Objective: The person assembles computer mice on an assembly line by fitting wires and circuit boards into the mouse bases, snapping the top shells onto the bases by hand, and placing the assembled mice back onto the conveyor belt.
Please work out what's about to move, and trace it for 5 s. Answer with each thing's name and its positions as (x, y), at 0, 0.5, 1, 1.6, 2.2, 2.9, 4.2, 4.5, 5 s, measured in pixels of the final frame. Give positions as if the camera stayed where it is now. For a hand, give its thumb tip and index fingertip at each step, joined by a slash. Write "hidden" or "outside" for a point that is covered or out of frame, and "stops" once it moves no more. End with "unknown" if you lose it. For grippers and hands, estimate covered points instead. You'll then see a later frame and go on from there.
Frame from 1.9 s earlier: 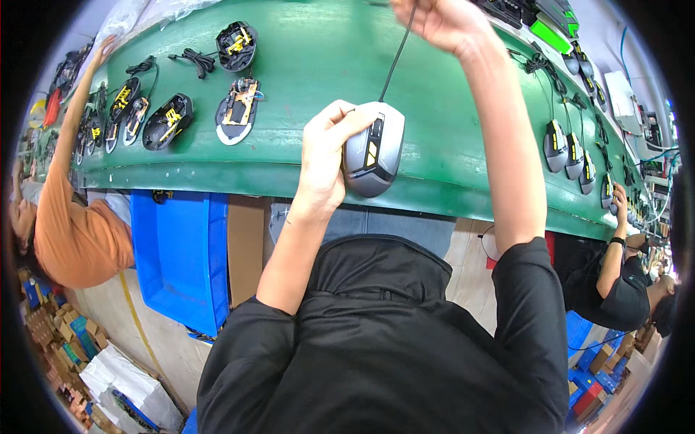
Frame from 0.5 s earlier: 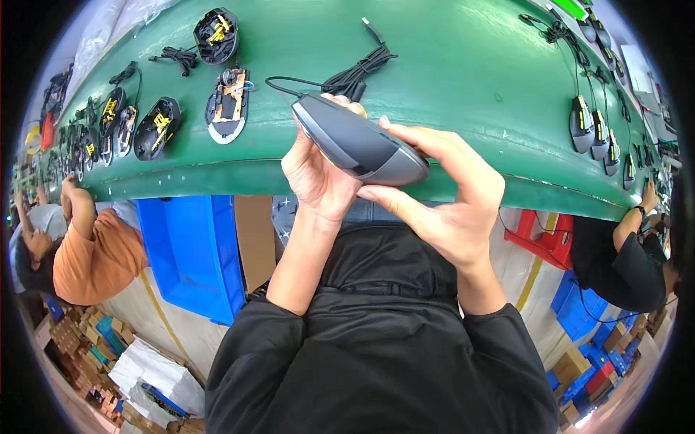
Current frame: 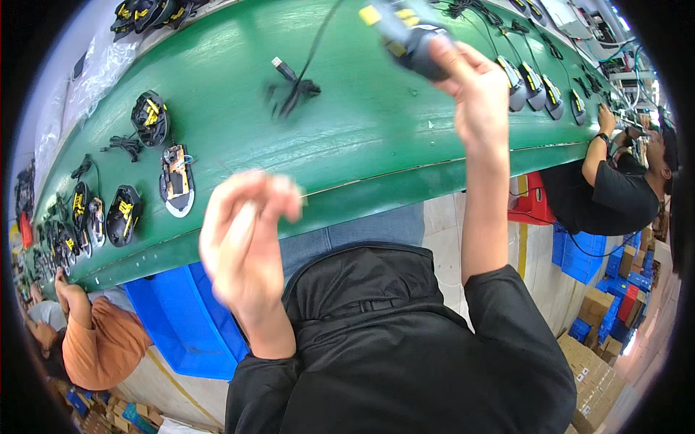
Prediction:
assembled grey wired mouse: (413, 35) (475, 73) stops
grey and black mouse top shell: (151, 117) (151, 117) (151, 117) (256, 54) (350, 120) (349, 113) (336, 88) stops
wired mouse base with circuit board: (177, 180) (177, 180) (177, 180) (177, 180) (177, 180) (177, 180) (257, 221) stops
left hand: (226, 239)/(249, 188) outside outside outside outside (147, 234)/(156, 231) (227, 202)/(258, 178) (232, 196)/(257, 189) (235, 198)/(246, 202)
right hand: (430, 48)/(425, 47) (466, 83)/(496, 74) (236, 109)/(209, 84) (264, 16)/(258, 19) (342, 75)/(340, 91) (345, 132)/(375, 82) (265, 168)/(262, 160) (259, 166)/(260, 160) (256, 172)/(249, 172)

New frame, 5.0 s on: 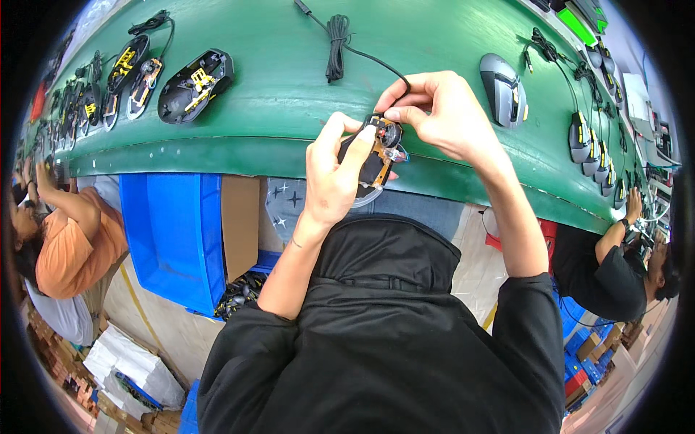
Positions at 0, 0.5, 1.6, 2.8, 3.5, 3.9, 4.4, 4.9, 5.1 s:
grey and black mouse top shell: (504, 90) (504, 90) (504, 90) (453, 79) (431, 93) (434, 65) stops
wired mouse base with circuit board: (375, 158) (369, 152) (335, 110) (324, 115) (319, 149) (309, 160) (317, 160) (306, 159) (305, 155)
left hand: (368, 126)/(370, 135) (351, 112)/(374, 113) (311, 97)/(329, 70) (295, 83)/(331, 58) (301, 106)/(343, 82) (293, 122)/(349, 110) (295, 119)/(322, 128) (296, 117)/(320, 127) (286, 111)/(318, 123)
right hand: (394, 112)/(384, 108) (387, 102)/(388, 78) (341, 149)/(349, 123) (480, 60)/(510, 52) (416, 78)/(432, 55) (348, 91)/(344, 78) (349, 102)/(347, 87) (345, 109)/(344, 87) (338, 98)/(328, 77)

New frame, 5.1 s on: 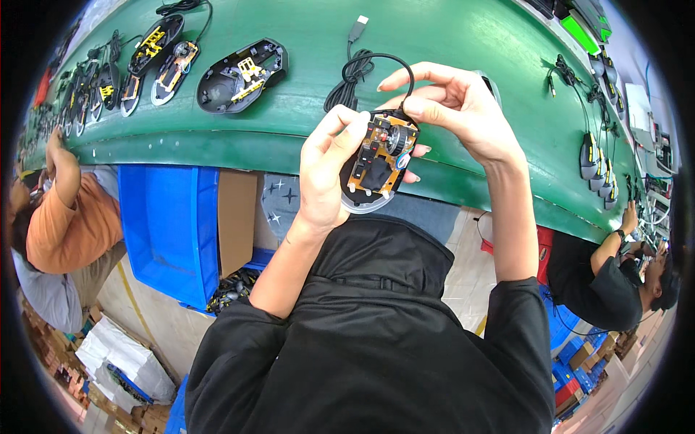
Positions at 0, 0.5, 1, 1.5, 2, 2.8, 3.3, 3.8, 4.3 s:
grey and black mouse top shell: (490, 91) (490, 91) (475, 110) (457, 87) (457, 87) (457, 87) (457, 87) (457, 87) (463, 92)
wired mouse base with circuit board: (379, 161) (372, 152) (352, 146) (355, 166) (355, 149) (342, 167) (342, 164) (335, 161) (335, 148)
left hand: (352, 114)/(377, 129) (355, 109)/(374, 116) (320, 108)/(368, 101) (324, 106)/(360, 85) (330, 95)/(368, 77) (328, 126)/(345, 131) (331, 134)/(330, 135) (327, 123)/(328, 128) (306, 109)/(348, 107)
right hand: (403, 109)/(390, 86) (400, 99)/(403, 72) (461, 98)/(485, 75) (340, 36)/(318, 48) outside (365, 111)/(365, 104) (360, 114)/(359, 109) (356, 107)/(358, 88) (449, 90)/(494, 71)

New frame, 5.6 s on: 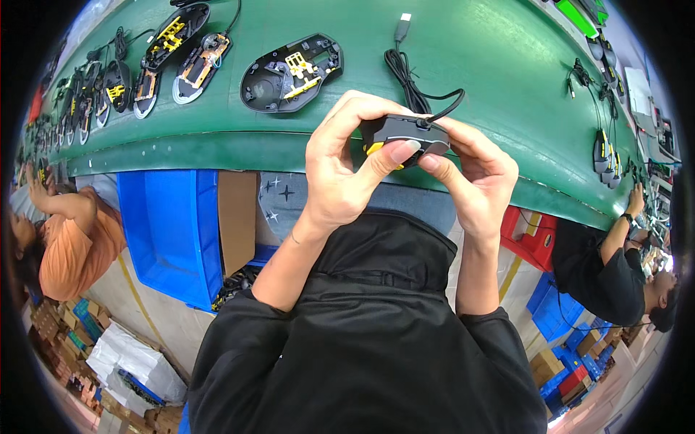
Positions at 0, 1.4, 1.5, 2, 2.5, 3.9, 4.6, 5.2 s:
grey and black mouse top shell: (404, 146) (403, 141) (400, 137) (385, 119) (381, 154) (556, 119) stops
wired mouse base with circuit board: (406, 128) (407, 126) (405, 120) (390, 113) (383, 140) (556, 119) stops
grey and black mouse top shell: (291, 74) (291, 74) (291, 74) (291, 74) (291, 74) (283, 76) (398, 38) (398, 38)
wired mouse base with circuit board: (201, 68) (201, 68) (201, 68) (201, 68) (201, 68) (208, 74) (297, 124) (304, 149)
left hand: (417, 150)/(407, 115) (416, 145)/(409, 113) (410, 139)/(403, 109) (342, 100)/(360, 77) (310, 135)/(357, 107) (223, 90)/(187, 86) (315, 141)/(273, 106) (269, 95)/(324, 106)
right hand: (421, 160)/(430, 120) (437, 132)/(434, 110) (421, 138)/(425, 110) (384, 159)/(411, 110) (381, 191)/(411, 128) (306, 112)/(286, 51) (320, 62)/(324, 56) (329, 127)/(339, 90)

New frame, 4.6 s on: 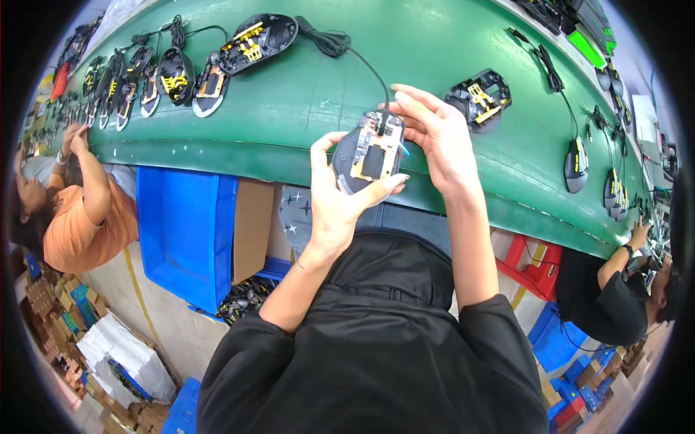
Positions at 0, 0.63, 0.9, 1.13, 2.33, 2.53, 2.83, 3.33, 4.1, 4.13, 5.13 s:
grey and black mouse top shell: (479, 101) (479, 101) (479, 101) (479, 101) (481, 135) (469, 134) (361, 135) (356, 138) (345, 145) (342, 144) (355, 100)
wired mouse base with circuit board: (370, 154) (377, 178) (380, 181) (374, 178) (350, 156) (347, 151) (346, 141) (357, 143) (350, 134) (348, 132) (357, 105)
left hand: (392, 174)/(350, 134) (351, 124)/(399, 143) (351, 128)/(398, 145) (344, 130)/(388, 140) (317, 106)/(367, 117) (316, 105)/(365, 109) (329, 106)/(366, 97) (361, 121)/(364, 106) (290, 120)/(333, 107) (283, 116)/(328, 105) (377, 132)/(365, 89)
right hand: (401, 103)/(396, 94) (408, 164)/(417, 133) (421, 169)/(419, 156) (409, 169)/(408, 153) (508, 138)/(525, 129) (461, 141)/(489, 113) (362, 157)/(388, 110) (387, 158)/(417, 113) (366, 177)/(388, 129) (366, 183)/(388, 136) (390, 134)/(402, 116)

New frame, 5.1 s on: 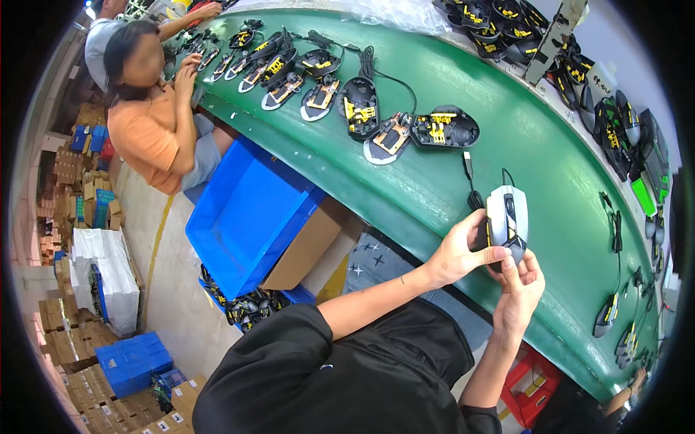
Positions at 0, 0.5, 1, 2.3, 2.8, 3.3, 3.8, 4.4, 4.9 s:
grey and black mouse top shell: (506, 225) (592, 272) (583, 284) stops
wired mouse base with circuit board: (504, 228) (592, 272) (583, 284) stops
grey and black mouse top shell: (445, 128) (445, 128) (445, 128) (543, 238) (544, 242) (549, 241) (549, 241) (549, 241) (558, 255)
wired mouse base with circuit board: (388, 138) (388, 138) (398, 126) (384, 41) (482, 111) (465, 245) (466, 235) (447, 221) (441, 215)
left hand: (507, 252)/(506, 213) (496, 252)/(503, 248) (401, 154)/(396, 124) (400, 24)/(409, 23) (482, 65)/(507, 67) (465, 214)/(481, 208) (465, 207)/(481, 198) (439, 188)/(462, 183) (434, 179)/(460, 178)
right hand: (508, 255)/(516, 242) (598, 287)/(593, 281) (519, 207)/(535, 189) (532, 249)/(541, 249) (532, 252)/(542, 253) (500, 216)/(498, 210) (491, 236)/(500, 228) (446, 250)/(454, 231) (572, 257)/(582, 250)

